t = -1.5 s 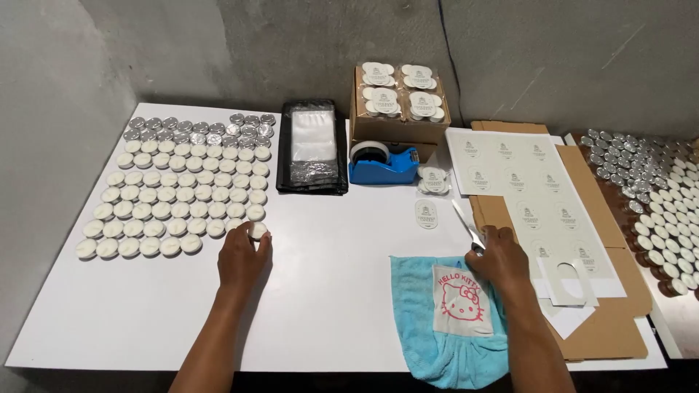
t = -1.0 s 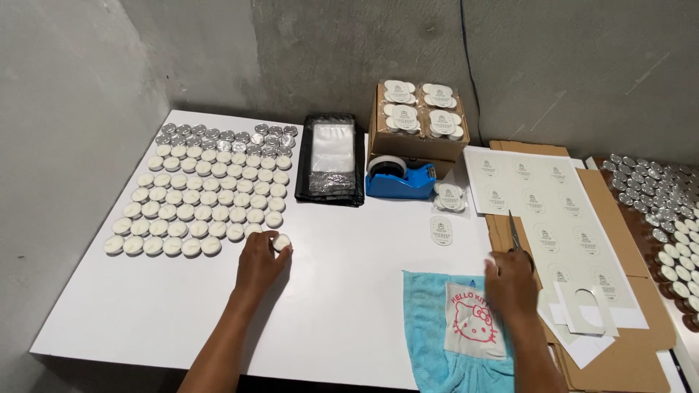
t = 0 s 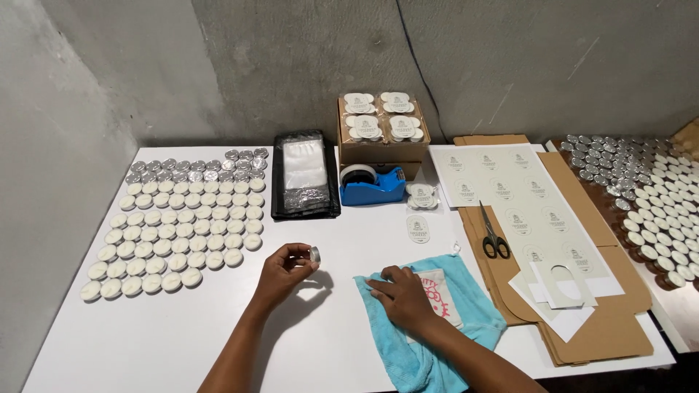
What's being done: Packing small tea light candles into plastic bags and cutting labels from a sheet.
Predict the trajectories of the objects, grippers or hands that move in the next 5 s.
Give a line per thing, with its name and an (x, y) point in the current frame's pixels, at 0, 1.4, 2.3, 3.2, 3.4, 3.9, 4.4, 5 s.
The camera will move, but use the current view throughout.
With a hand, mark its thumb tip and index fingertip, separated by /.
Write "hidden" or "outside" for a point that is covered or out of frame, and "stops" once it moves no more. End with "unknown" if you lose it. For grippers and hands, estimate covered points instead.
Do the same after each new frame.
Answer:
blue Hello Kitty towel: (428, 321) (382, 313) (385, 314) (383, 312) (383, 312) (382, 313) (386, 313) (403, 321)
white tea light candle: (313, 254) (328, 283) (332, 282) (334, 278) (334, 279) (330, 287) (336, 275) (342, 261)
left hand: (315, 266)/(310, 252) (333, 287)/(334, 277) (333, 290)/(333, 273) (334, 291)/(331, 274) (337, 293)/(334, 276) (335, 299)/(335, 280) (336, 292)/(337, 274) (344, 271)/(339, 255)
right hand: (375, 291)/(367, 282) (340, 290)/(331, 276) (341, 287)/(337, 268) (342, 287)/(336, 274) (341, 288)/(333, 272) (345, 290)/(330, 280) (340, 291)/(335, 266) (363, 291)/(359, 288)

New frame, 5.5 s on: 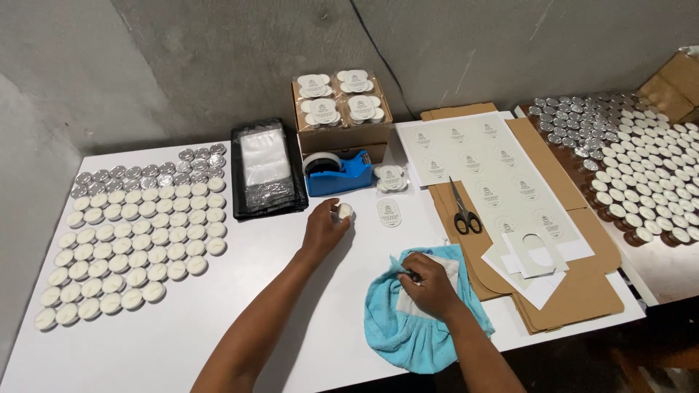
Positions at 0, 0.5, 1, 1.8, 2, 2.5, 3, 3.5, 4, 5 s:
blue Hello Kitty towel: (424, 309) (426, 304) (422, 298) (415, 283) (414, 280) (414, 278) (414, 295) (402, 306) (379, 298) (368, 296)
white tea light candle: (344, 211) (356, 200) stops
white tea light candle: (197, 265) (197, 265) (197, 265) (197, 265) (197, 265) (197, 259) (215, 265) (264, 260) (301, 265) (311, 273)
left hand: (346, 218)/(336, 201) (362, 207)/(348, 189) (331, 237)/(324, 219) (218, 276)/(203, 265) (212, 269)/(188, 257) (210, 263)/(192, 254) (227, 268)/(210, 258) (275, 264)/(263, 254) (306, 274)/(297, 260) (316, 277)/(312, 271)
right hand: (401, 274)/(400, 275) (402, 275)/(408, 277) (402, 273)/(405, 274) (402, 270)/(406, 267) (403, 269)/(408, 268) (403, 269)/(409, 270) (395, 269)/(392, 266) (364, 273)/(353, 261) (340, 266)/(329, 255) (324, 276)/(313, 268)

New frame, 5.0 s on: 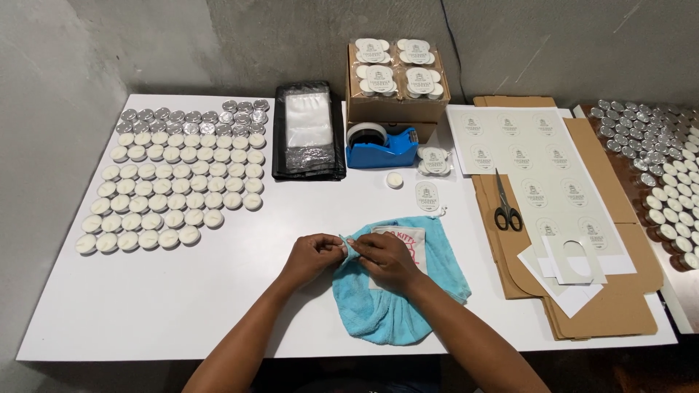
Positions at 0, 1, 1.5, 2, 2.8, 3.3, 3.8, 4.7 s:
blue Hello Kitty towel: (399, 281) (395, 281) (395, 280) (397, 282) (394, 281) (397, 284) (444, 299) (448, 296)
white tea light candle: (344, 249) (341, 250) (342, 245) (341, 240) (341, 245) (340, 235) (361, 194) (376, 180)
left hand: (347, 254)/(343, 246) (347, 256)/(343, 243) (341, 256)/(338, 224) (339, 249)/(341, 230) (344, 250)/(342, 236) (339, 247)/(335, 225) (364, 200)/(357, 185) (370, 197)/(358, 174)
right hand: (356, 253)/(347, 244) (348, 256)/(341, 234) (350, 254)/(345, 234) (351, 249)/(348, 244) (352, 252)/(344, 229) (358, 256)/(356, 260) (433, 268)/(431, 263) (436, 267)/(439, 269)

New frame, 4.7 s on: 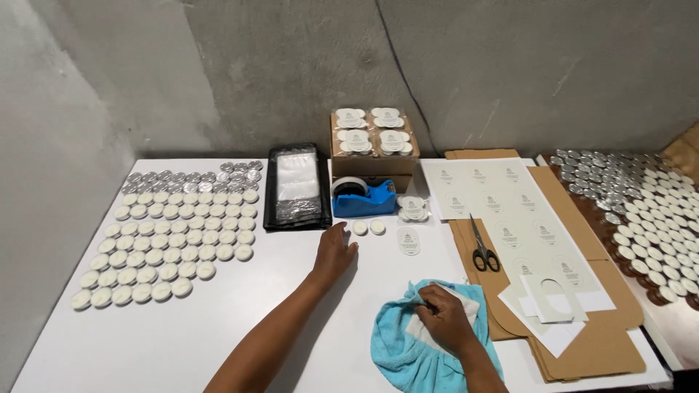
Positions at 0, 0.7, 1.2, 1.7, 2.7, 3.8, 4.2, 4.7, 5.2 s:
blue Hello Kitty towel: (431, 336) (422, 313) (425, 313) (425, 321) (418, 332) (393, 323) stops
white tea light candle: (181, 287) (181, 287) (180, 284) (197, 292) (314, 272) (334, 285) stops
left hand: (355, 243)/(343, 222) (251, 288)/(236, 271) (197, 287)/(173, 275) (207, 293)/(191, 289) (313, 284)/(309, 266) (341, 295)/(337, 286) stops
right hand: (418, 308)/(421, 310) (418, 304)/(416, 299) (419, 304)/(418, 297) (415, 303)/(415, 303) (376, 288)/(371, 278) (350, 294)/(340, 280) (350, 295)/(339, 283) (351, 293)/(340, 285) (345, 293)/(339, 273)

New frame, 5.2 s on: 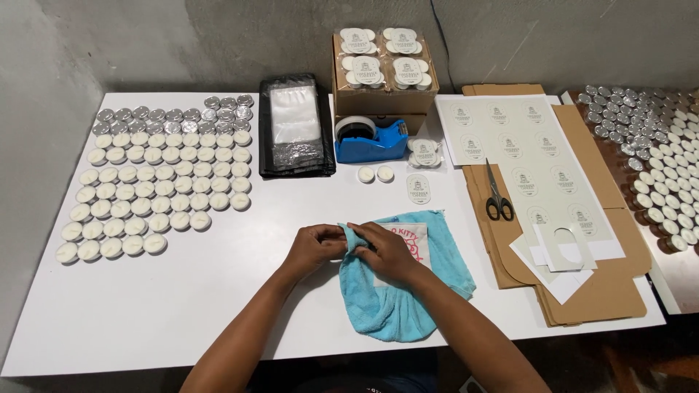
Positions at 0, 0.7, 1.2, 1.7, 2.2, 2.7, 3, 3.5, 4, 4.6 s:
blue Hello Kitty towel: (403, 275) (407, 276) (440, 280) (453, 284) (454, 287) (451, 278) (451, 266) (444, 252) (440, 246) (447, 263)
white tea light candle: (345, 240) (350, 234) (346, 229) (365, 202) (391, 191) stops
white tea light candle: (155, 243) (155, 243) (155, 243) (155, 243) (155, 243) (155, 243) (155, 243) (155, 243) (156, 240) (197, 238)
left hand: (349, 250)/(344, 234) (351, 244)/(343, 227) (346, 244)/(341, 226) (367, 213)/(359, 192) (391, 200)/(387, 177) (355, 214)/(347, 194) (293, 232)/(281, 215) (184, 249)/(163, 239) (166, 244)/(144, 233) (211, 241)/(188, 231)
right hand: (355, 246)/(348, 224) (364, 248)/(359, 251) (422, 237)/(413, 233) (444, 241)/(438, 237) (446, 243)/(440, 238) (443, 242)/(444, 235) (444, 241)/(447, 235) (442, 235)/(452, 230) (441, 233)/(449, 226) (436, 242)/(437, 246)

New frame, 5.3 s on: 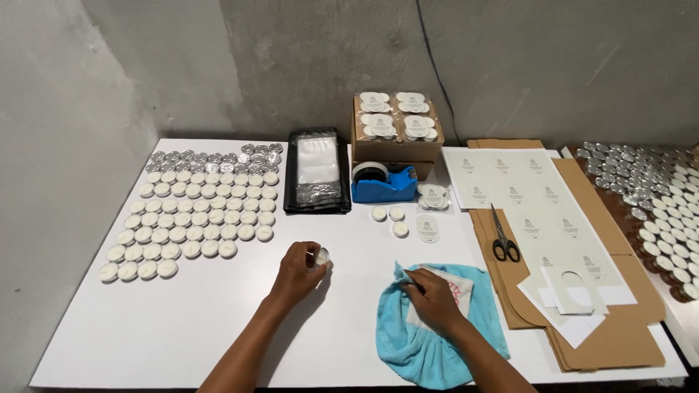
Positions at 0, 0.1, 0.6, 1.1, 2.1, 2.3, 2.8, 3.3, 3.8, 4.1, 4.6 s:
blue Hello Kitty towel: (439, 322) (435, 324) (417, 317) (409, 313) (406, 311) (406, 312) (407, 313) (406, 313) (428, 319) (453, 324) (458, 325)
white tea light candle: (321, 257) (331, 257) (360, 271) (349, 272) (352, 275) (359, 271) (358, 267) (356, 267) (341, 256) (348, 246) (382, 230)
left hand: (326, 266)/(318, 253) (337, 267)/(328, 252) (360, 281)/(356, 261) (356, 280)/(355, 265) (359, 284)/(357, 270) (359, 283)/(358, 268) (358, 279)/(354, 260) (358, 283)/(354, 264) (345, 270)/(338, 253) (349, 258)/(344, 241) (381, 238)/(375, 217)
right hand: (405, 284)/(396, 279) (399, 284)/(391, 272) (385, 279)/(372, 265) (374, 280)/(359, 265) (369, 281)/(356, 263) (367, 280)/(357, 259) (370, 274)/(366, 278) (368, 279)/(356, 258) (401, 286)/(397, 286) (442, 287)/(440, 292) (447, 288)/(449, 294)

